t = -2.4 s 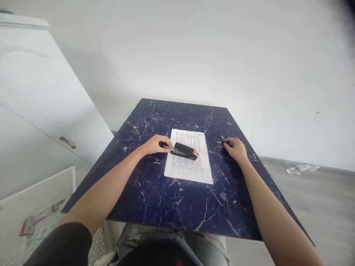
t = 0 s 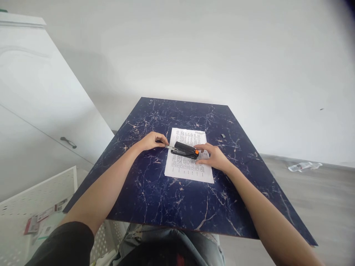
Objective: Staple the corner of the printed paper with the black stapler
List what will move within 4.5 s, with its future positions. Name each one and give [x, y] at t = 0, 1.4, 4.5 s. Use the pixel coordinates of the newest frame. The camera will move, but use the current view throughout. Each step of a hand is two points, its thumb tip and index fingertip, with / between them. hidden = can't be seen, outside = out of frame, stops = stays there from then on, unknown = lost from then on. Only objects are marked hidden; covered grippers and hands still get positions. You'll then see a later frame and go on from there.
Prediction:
black stapler with orange button: [186, 151] [192, 153] [229, 176]
left hand: [167, 147]/[168, 145] [174, 142]/[174, 140] [167, 145]/[154, 144]

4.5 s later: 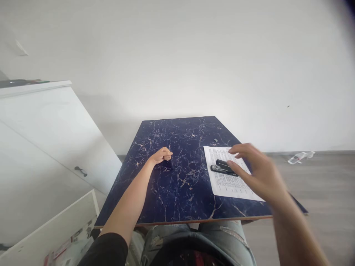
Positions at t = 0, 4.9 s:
black stapler with orange button: [225, 168] [166, 169]

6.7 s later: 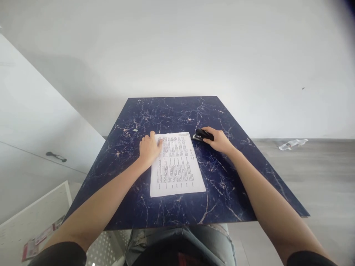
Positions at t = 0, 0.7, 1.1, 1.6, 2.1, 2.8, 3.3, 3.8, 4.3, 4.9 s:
black stapler with orange button: [204, 136] [204, 135] [204, 136] [202, 137] [202, 138] [201, 140] [200, 142] [199, 142] stops
printed paper sheets: [175, 162] [168, 156] [168, 152] [168, 149] [168, 146] stops
left hand: [161, 140]/[156, 136] [156, 133]/[158, 133] [156, 135]/[155, 129] [158, 133]/[158, 130] [159, 136]/[159, 127] stops
right hand: [205, 139]/[201, 130] [202, 139]/[200, 131] [202, 139]/[200, 132] [202, 140]/[198, 133] [201, 141]/[198, 134] [199, 144]/[196, 136] [199, 146]/[193, 137] [199, 142]/[193, 136] [196, 138]/[192, 138] [194, 140]/[189, 140]

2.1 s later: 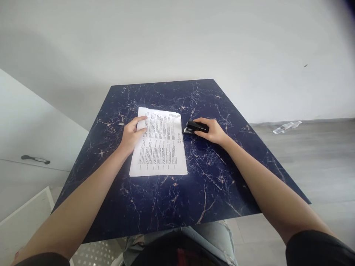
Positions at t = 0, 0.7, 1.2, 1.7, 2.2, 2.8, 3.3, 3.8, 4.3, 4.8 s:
black stapler with orange button: [197, 129] [196, 132] [195, 133] [195, 133] stops
right hand: [196, 132]/[192, 124] [195, 135]/[190, 127] [194, 138]/[188, 129] [194, 134]/[187, 127] [190, 129]/[186, 130] [188, 132]/[183, 133] stops

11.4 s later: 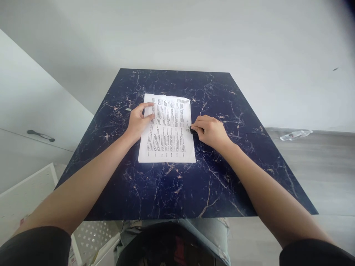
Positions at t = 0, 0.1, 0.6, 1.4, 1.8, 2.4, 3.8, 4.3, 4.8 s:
black stapler with orange button: [201, 129] [202, 128] [205, 127] [212, 122] [204, 116] [184, 129] [184, 127] [188, 121] [181, 128]
printed paper sheets: [167, 128] [167, 128] [167, 128] [171, 133] [182, 132] stops
left hand: [155, 116]/[155, 106] [155, 116]/[155, 106] [156, 116]/[155, 106] [156, 121]/[162, 119] [173, 140]/[180, 134] [160, 117]/[163, 118] [172, 130]/[172, 123] [155, 107]/[162, 109] [162, 114]/[170, 115]
right hand: [195, 126]/[192, 132] [197, 124]/[192, 128] [199, 125]/[197, 122] [214, 128]/[216, 120] [206, 122]/[208, 120] [188, 130]/[190, 123] [189, 132]/[189, 127] [197, 127]/[195, 120] [191, 138]/[181, 136]

